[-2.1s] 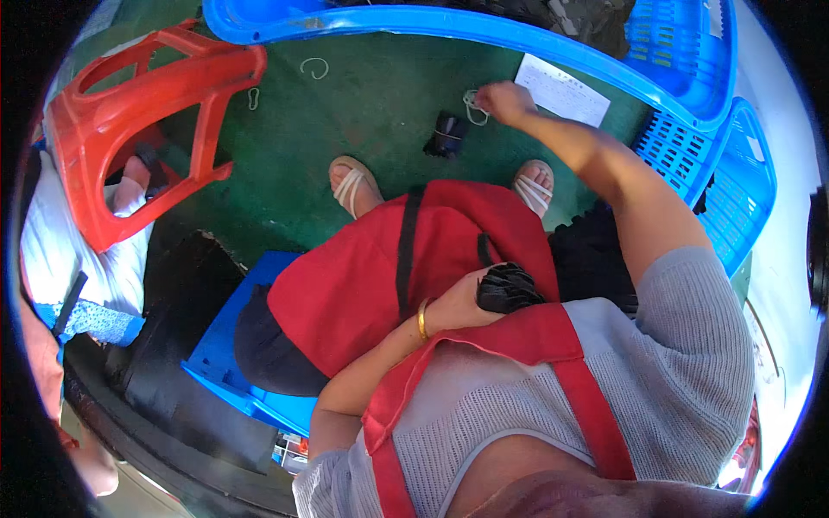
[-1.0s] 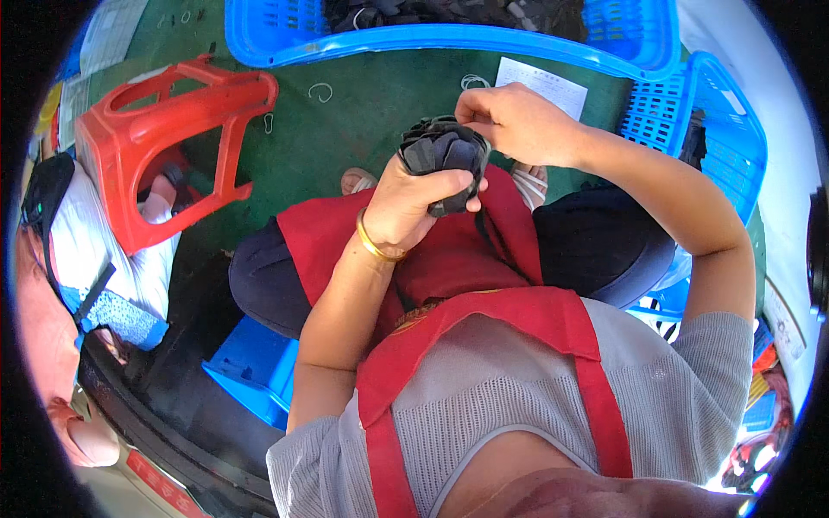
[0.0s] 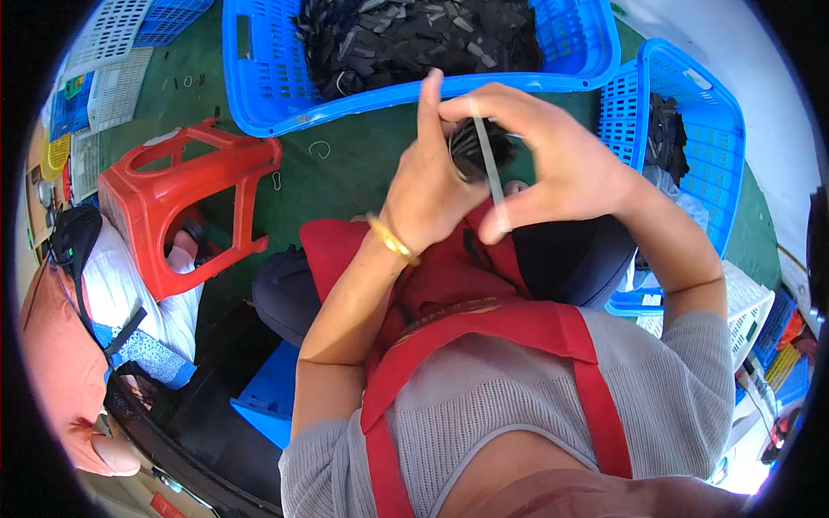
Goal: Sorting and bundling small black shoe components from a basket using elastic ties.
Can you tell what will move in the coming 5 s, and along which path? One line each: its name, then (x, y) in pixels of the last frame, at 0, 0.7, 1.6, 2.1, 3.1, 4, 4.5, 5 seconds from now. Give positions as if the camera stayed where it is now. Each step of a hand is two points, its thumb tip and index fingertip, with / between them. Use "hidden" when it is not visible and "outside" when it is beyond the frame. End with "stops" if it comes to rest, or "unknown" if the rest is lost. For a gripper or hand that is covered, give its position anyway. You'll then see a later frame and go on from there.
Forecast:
bundle of black shoe components: (479, 149) (390, 172) (403, 160) (395, 160) stops
blue basket of black components: (417, 41) (417, 41) (417, 41) (417, 41) (416, 50) (402, 52) (324, 30) (235, 16)
left hand: (489, 173)/(427, 69) (402, 180)/(373, 157) (449, 185)/(444, 152) (492, 93)/(490, 59) (455, 87)/(471, 73) (243, 87)/(230, 91) (156, 79)/(177, 86) (80, 170)/(95, 163)
right hand: (490, 224)/(452, 111) outside/(507, 1) (742, 68)/(725, 59) (732, 191)/(722, 181) (647, 110)/(639, 114) (589, 25)/(597, 22) unknown

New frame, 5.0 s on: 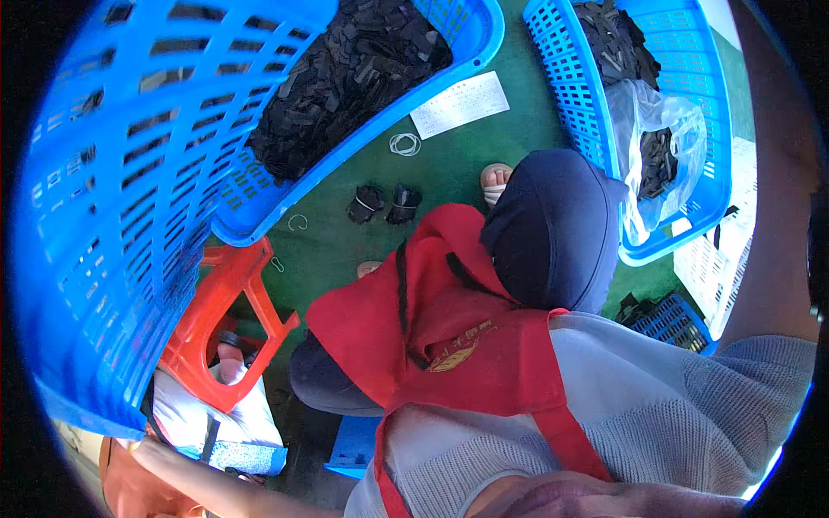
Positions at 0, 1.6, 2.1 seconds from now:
blue basket of black components: (149, 168) (672, 26) (686, 52)

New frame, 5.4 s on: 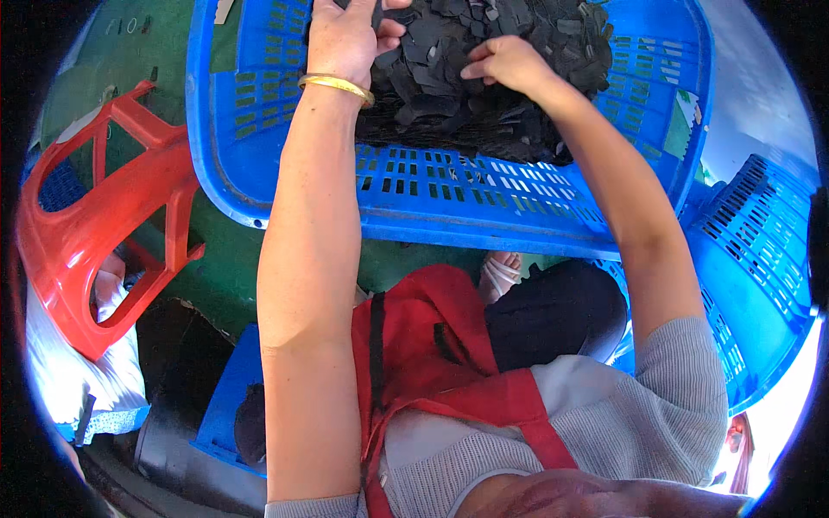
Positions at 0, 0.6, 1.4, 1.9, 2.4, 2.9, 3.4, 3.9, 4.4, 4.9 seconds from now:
stack of flat black shoe components: (367, 10) (405, 19) (378, 25) (364, 15) (372, 17) outside (355, 18) (372, 21) (376, 25) (365, 24)
right hand: (464, 71)/(473, 58) (449, 4)/(445, 12) (474, 29)/(479, 34) (461, 42)/(459, 27) (503, 24)/(496, 24) (450, 21)/(435, 27) (478, 51)/(465, 40) (486, 8)/(484, 4) (493, 49)/(493, 42) (453, 27)/(447, 17)

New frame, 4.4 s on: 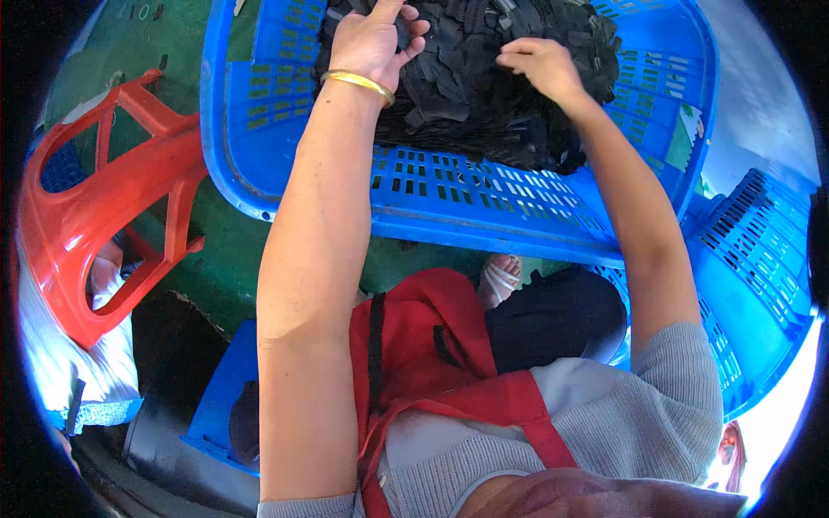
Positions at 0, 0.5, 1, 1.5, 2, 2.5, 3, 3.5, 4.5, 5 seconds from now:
stack of flat black shoe components: (391, 28) (381, 27) (398, 26) (384, 27) (389, 27) (423, 26) (382, 29) (389, 32) (406, 39) (401, 48)
left hand: outside/(408, 0) outside/(397, 1) outside/(409, 6) outside/(390, 0) outside/(398, 6) (439, 4)/(442, 6) outside outside outside (397, 2)/(387, 6)
right hand: (501, 58)/(501, 52) (464, 35)/(459, 24) (509, 21)/(509, 20) (456, 61)/(462, 43) (500, 23)/(502, 26) outside (428, 75)/(452, 61) (460, 100)/(465, 86) (476, 44)/(480, 44) (416, 39)/(420, 23)

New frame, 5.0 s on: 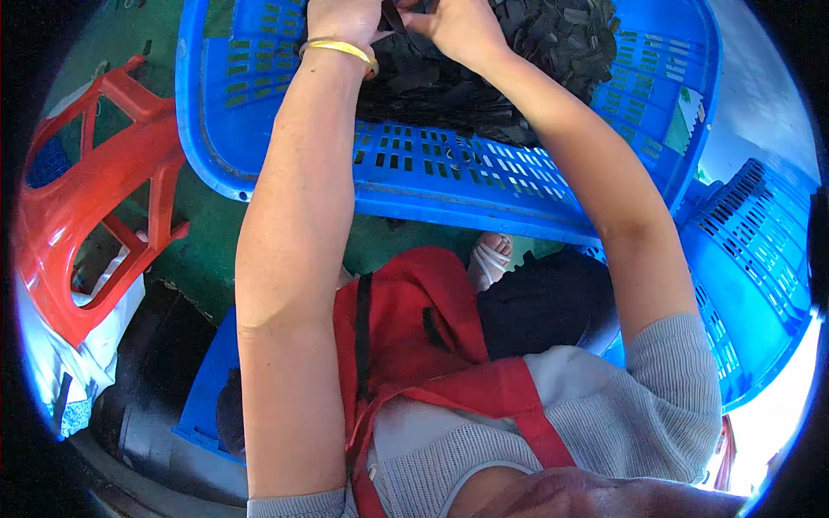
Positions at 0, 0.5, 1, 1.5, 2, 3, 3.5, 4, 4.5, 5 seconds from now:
stack of flat black shoe components: (391, 16) (397, 10) (403, 3) (401, 7) (448, 12) (426, 14) (426, 10) (408, 6) outside outside
right hand: (408, 6)/outside (419, 71)/(423, 56) outside (464, 93)/(462, 79) outside/(479, 1) (513, 64)/(507, 50) (515, 63)/(507, 53) (476, 18)/(472, 6) (431, 10)/(447, 20) outside

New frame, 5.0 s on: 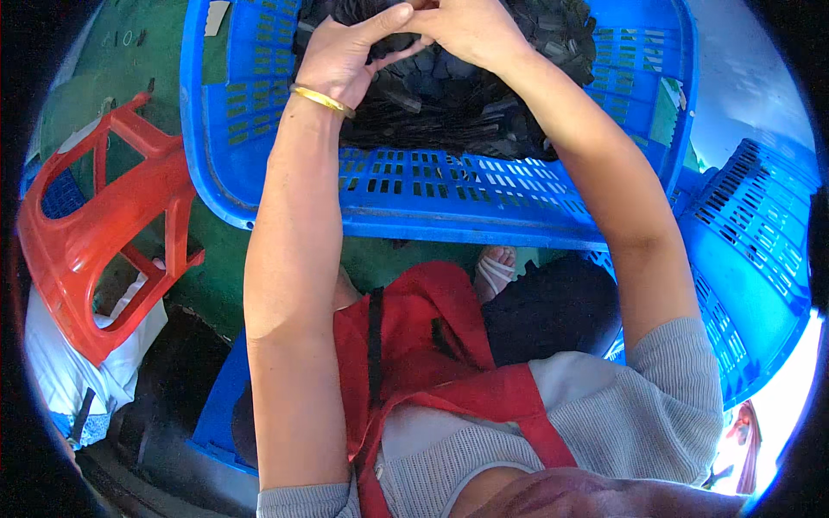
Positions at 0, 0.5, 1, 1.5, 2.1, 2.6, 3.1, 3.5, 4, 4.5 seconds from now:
stack of flat black shoe components: (386, 28) (360, 35) (402, 28) (370, 35) (374, 33) (342, 45) (275, 109) (435, 56) (470, 76) (418, 56)
left hand: (394, 3)/outside outside/(366, 4) (416, 17)/(416, 12) outside outside (350, 16)/(344, 13) (275, 89)/(274, 79) (449, 41)/(444, 35) (497, 84)/(495, 66) (418, 35)/(415, 25)
right hand: (392, 18)/(407, 14) (469, 59)/(452, 36) (435, 16)/(442, 18) (396, 14)/(395, 30) (464, 55)/(465, 59) (476, 96)/(470, 86) (410, 109)/(421, 92) (486, 64)/(478, 69) (496, 62)/(515, 110) (508, 95)/(516, 88)

